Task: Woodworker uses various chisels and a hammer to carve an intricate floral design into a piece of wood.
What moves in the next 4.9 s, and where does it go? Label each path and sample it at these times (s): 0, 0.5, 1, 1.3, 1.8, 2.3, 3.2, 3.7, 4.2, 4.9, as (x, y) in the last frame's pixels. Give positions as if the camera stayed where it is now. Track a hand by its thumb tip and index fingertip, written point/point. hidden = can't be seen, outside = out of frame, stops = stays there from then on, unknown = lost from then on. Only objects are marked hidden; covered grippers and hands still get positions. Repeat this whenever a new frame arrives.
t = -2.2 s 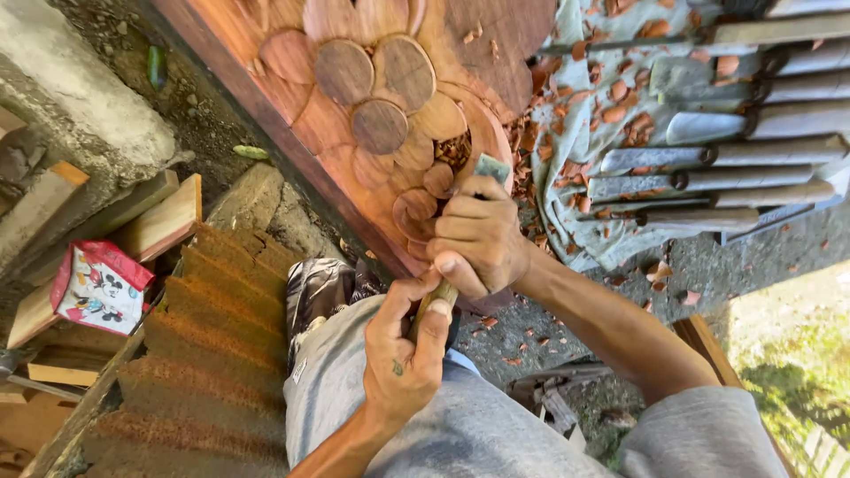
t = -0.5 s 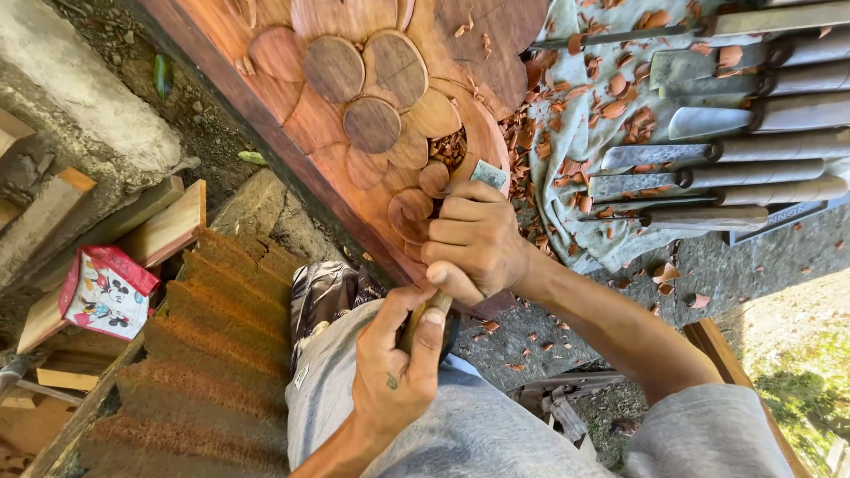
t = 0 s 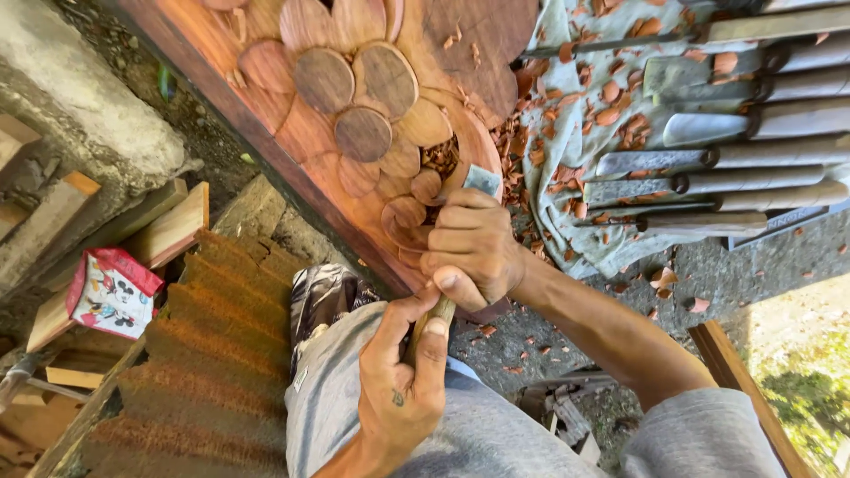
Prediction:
flat chisel with pale wooden handle: (452, 272) (451, 267) (434, 275) (422, 294) (432, 284) (433, 282) (431, 278) (429, 288) (515, 357) (467, 306)
left hand: (436, 319)/(438, 295) (441, 318)/(444, 292) (405, 335)/(409, 299) (401, 342)/(406, 312) (409, 331)/(416, 305) (414, 325)/(419, 305) (412, 327)/(414, 309) (408, 330)/(411, 307) (496, 261)/(493, 208) (449, 364)/(446, 319)
right hand: (437, 269)/(435, 261) (445, 264)/(434, 258) (416, 300)/(414, 270) (410, 328)/(408, 282) (408, 301)/(418, 274) (410, 287)/(427, 272) (404, 289)/(430, 273) (402, 297)/(426, 274) (526, 338)/(515, 332) (449, 296)/(464, 283)

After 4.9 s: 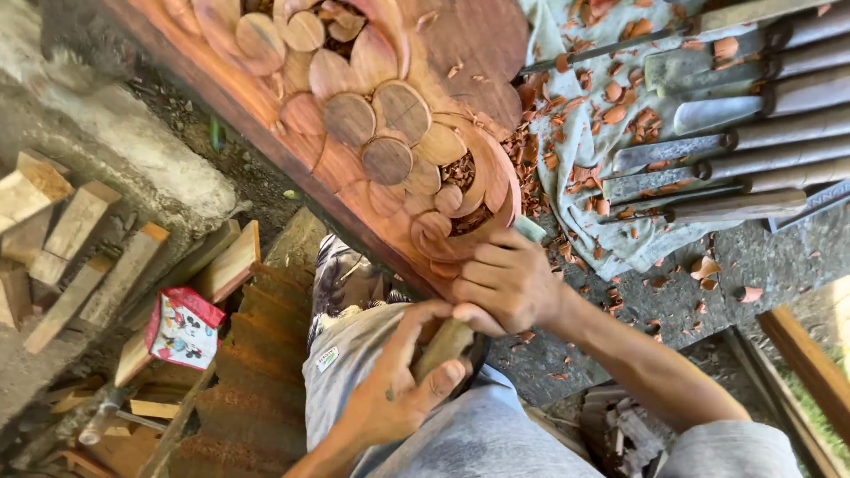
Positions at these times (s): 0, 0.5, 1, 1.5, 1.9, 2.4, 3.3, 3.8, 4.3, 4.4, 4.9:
flat chisel with pale wooden handle: (471, 308) (436, 300) (438, 298) (440, 289) (441, 276) (442, 275) (576, 294) (573, 314) (554, 326) (549, 315) (434, 334)
left hand: (455, 363)/(453, 322) (421, 352)/(428, 310) (420, 342)/(428, 306) (420, 336)/(428, 300) (426, 326)/(431, 291) (432, 318)/(434, 282) (389, 77)/(367, 9) (382, 83)/(363, 23) (361, 112)/(337, 33) (356, 123)/(331, 35) (235, 59)/(271, 48)
right hand: (454, 300)/(469, 288) (410, 305)/(432, 285) (408, 300)/(432, 284) (412, 283)/(438, 277) (421, 261)/(438, 265) (419, 264)/(432, 260) (613, 286)/(570, 291) (612, 302)/(572, 299) (588, 314)/(557, 313) (585, 305)/(555, 307) (464, 319)/(442, 327)

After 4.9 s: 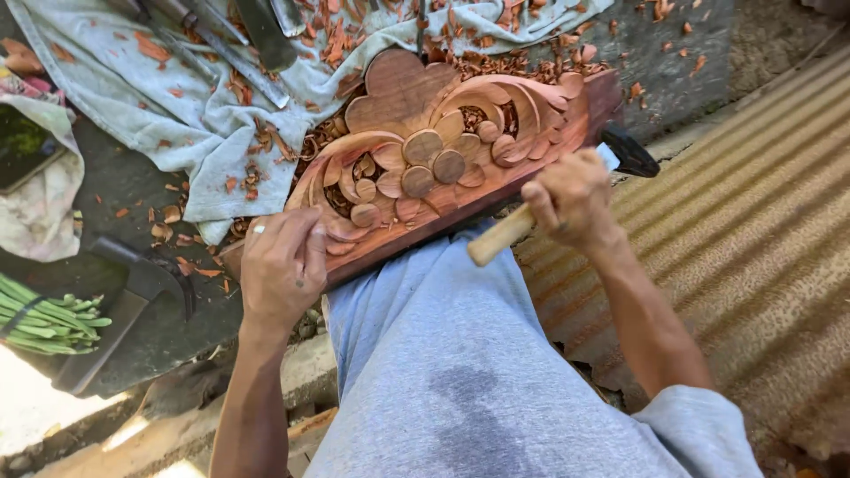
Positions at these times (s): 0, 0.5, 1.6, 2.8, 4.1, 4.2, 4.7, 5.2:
flat chisel with pale wooden handle: (542, 210) (482, 272) (86, 265) (120, 125) hidden hidden hidden hidden
bundle of green long beans: (40, 316) (40, 316) (40, 316) (40, 316) (40, 316) (40, 316) (40, 316) outside
dark claw hammer: (126, 308) (126, 308) (126, 308) (126, 308) (126, 308) (99, 257) (166, 239) (182, 239)
left hand: (316, 227)/(316, 212) (441, 300)/(440, 239) outside/(82, 232) (226, 78)/(215, 47) (141, 267)/(82, 255) (141, 249)/(86, 239) (150, 237)/(118, 234) outside
right hand: (533, 184)/(552, 200) (467, 234)/(465, 244) (519, 433)/(525, 422) (570, 378)/(565, 376) (434, 211)/(442, 199) (438, 209)/(444, 198) (440, 197)/(448, 188) (440, 193)/(449, 185)

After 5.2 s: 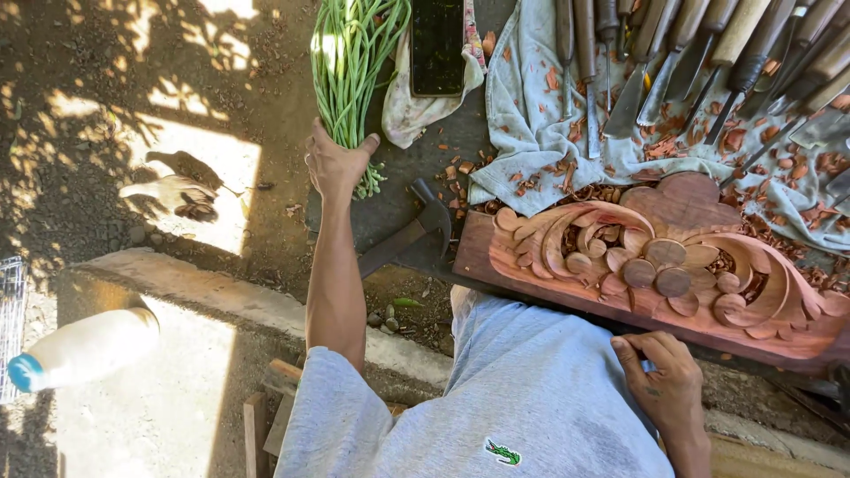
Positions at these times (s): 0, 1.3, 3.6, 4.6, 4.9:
bundle of green long beans: (345, 77) (302, 149) (224, 441) outside outside
left hand: (373, 138)/(310, 117) (302, 209)/(262, 206) (219, 410)/(227, 396) outside outside
right hand: (616, 340)/(624, 340) (631, 333)/(642, 329) (535, 326)/(554, 336) (597, 343)/(611, 353) (572, 336)/(587, 351)

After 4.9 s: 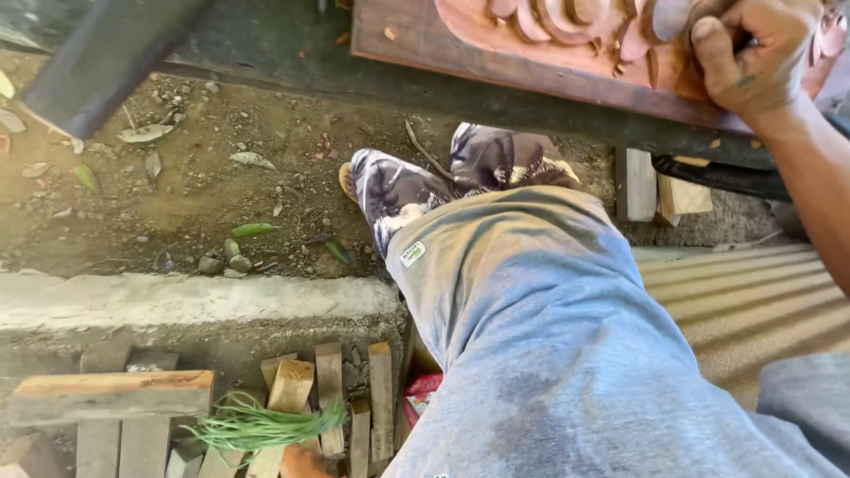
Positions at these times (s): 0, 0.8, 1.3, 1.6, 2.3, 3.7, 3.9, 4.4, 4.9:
bundle of green long beans: (263, 426) (312, 433) stops
dark claw hammer: (106, 56) (106, 56) (106, 56) (106, 56) (106, 56) outside hidden outside outside
left hand: (308, 472)/(277, 463) (423, 375)/(423, 368) (390, 179)/(390, 148) (579, 271)/(582, 241) (52, 142)/outside outside outside outside outside
right hand: (707, 26)/(719, 50) (664, 74)/(675, 85) (724, 113)/(701, 110) outside (721, 113)/(728, 103) outside outside outside outside

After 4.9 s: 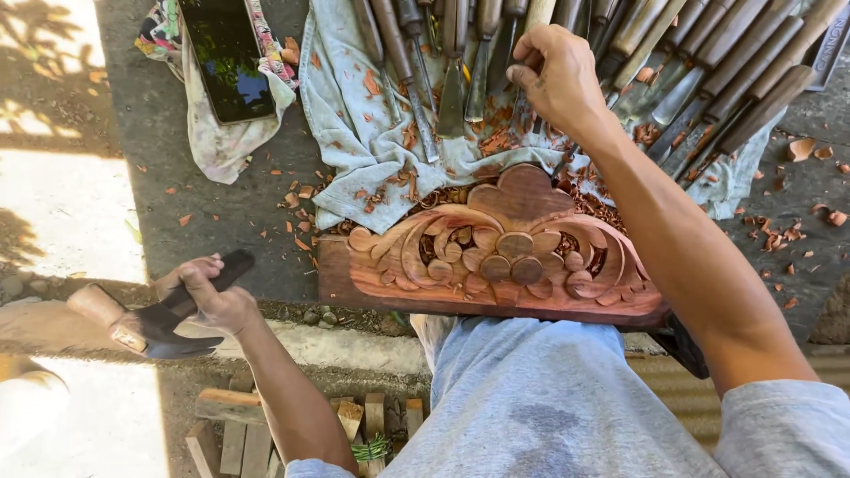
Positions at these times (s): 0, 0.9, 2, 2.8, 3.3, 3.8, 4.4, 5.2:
dark claw hammer: (166, 316) (188, 301) (206, 312) (424, 395) (415, 358) (328, 371) outside (572, 328)
gouge with brown wooden handle: (750, 122) (750, 122) (722, 132) (673, 205) (637, 259) (639, 274) (497, 227) hidden
left hand: (184, 270)/(191, 276) (180, 267)/(178, 273) (197, 279)/(193, 279) (446, 386)/(449, 393) (427, 348)/(424, 355) (321, 329)/(312, 329) (804, 385)/outside (508, 291)/(498, 271)
right hand: (513, 73)/(525, 55) (540, 116)/(546, 106) (685, 98)/(720, 85) unknown

